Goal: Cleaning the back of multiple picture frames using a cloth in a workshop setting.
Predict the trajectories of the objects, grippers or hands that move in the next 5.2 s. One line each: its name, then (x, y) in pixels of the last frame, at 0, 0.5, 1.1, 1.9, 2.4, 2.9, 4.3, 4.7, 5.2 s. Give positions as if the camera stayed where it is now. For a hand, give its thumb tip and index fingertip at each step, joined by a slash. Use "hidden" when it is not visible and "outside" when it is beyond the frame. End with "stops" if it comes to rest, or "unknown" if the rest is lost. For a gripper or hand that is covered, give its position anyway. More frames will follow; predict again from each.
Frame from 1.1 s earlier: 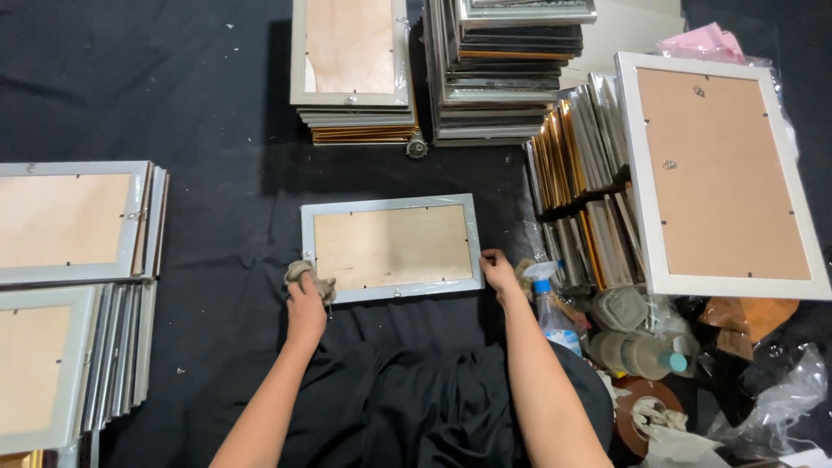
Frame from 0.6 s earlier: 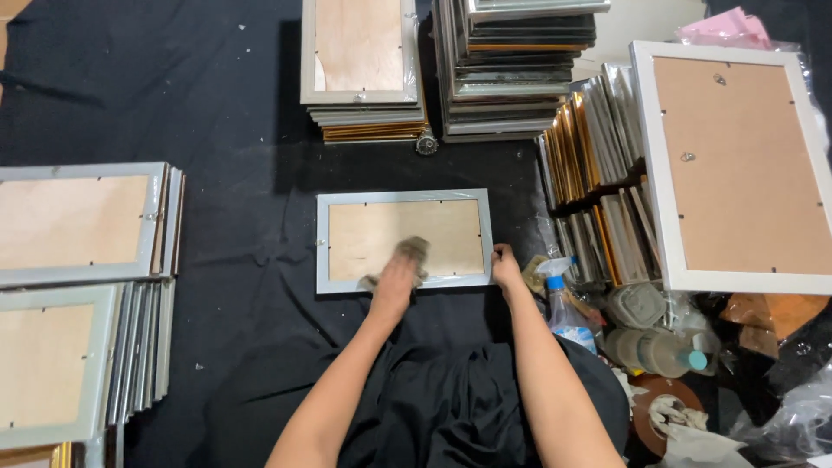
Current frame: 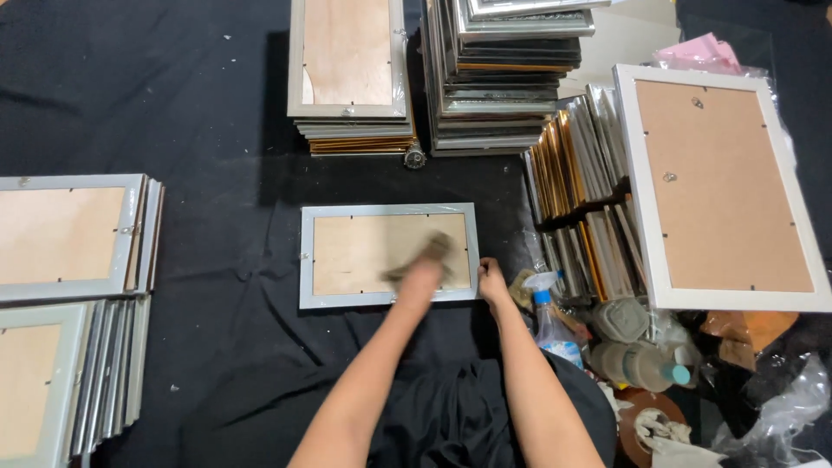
gray-beige cleaning cloth: (426, 257) (309, 227) (302, 257) (439, 216) (453, 218) (353, 240) (296, 279) (390, 290) (470, 266)
left hand: (427, 262)/(432, 255) (314, 248)/(314, 224) (295, 271)/(300, 248) (459, 221)/(463, 206) (457, 230)/(459, 213) (359, 255)/(362, 238) (294, 300)/(300, 273) (398, 303)/(408, 283) (485, 308)/(489, 261)
right hand: (479, 270)/(478, 266) (478, 269)/(477, 265) (478, 269)/(475, 265) (477, 268)/(475, 264) (478, 268)/(476, 264) (478, 269)/(476, 265) (475, 268)/(473, 264) (477, 266)/(475, 262) (492, 257)/(491, 257)

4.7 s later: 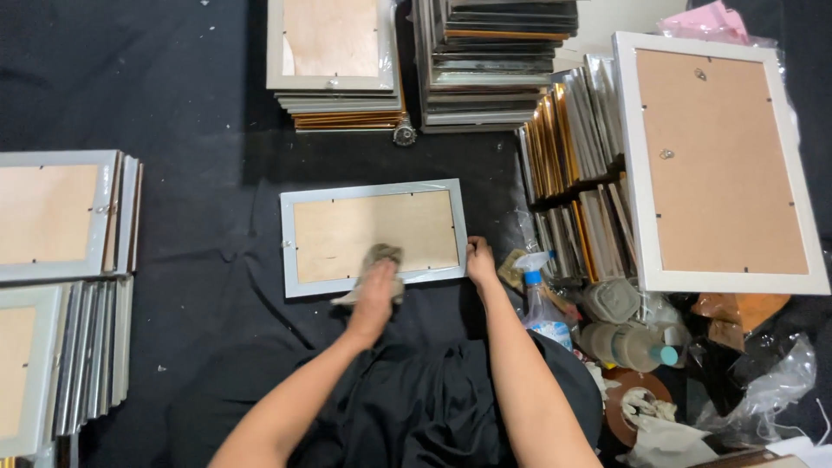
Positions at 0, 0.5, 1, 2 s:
gray-beige cleaning cloth: (377, 269) (460, 245) (393, 270) (367, 284)
left hand: (386, 282)/(395, 262) (475, 287)/(479, 240) (369, 271)/(342, 245) (353, 255)/(343, 242)
right hand: (468, 245)/(467, 241) (483, 236)/(483, 236) (411, 284)/(405, 266) (362, 296)/(348, 285)

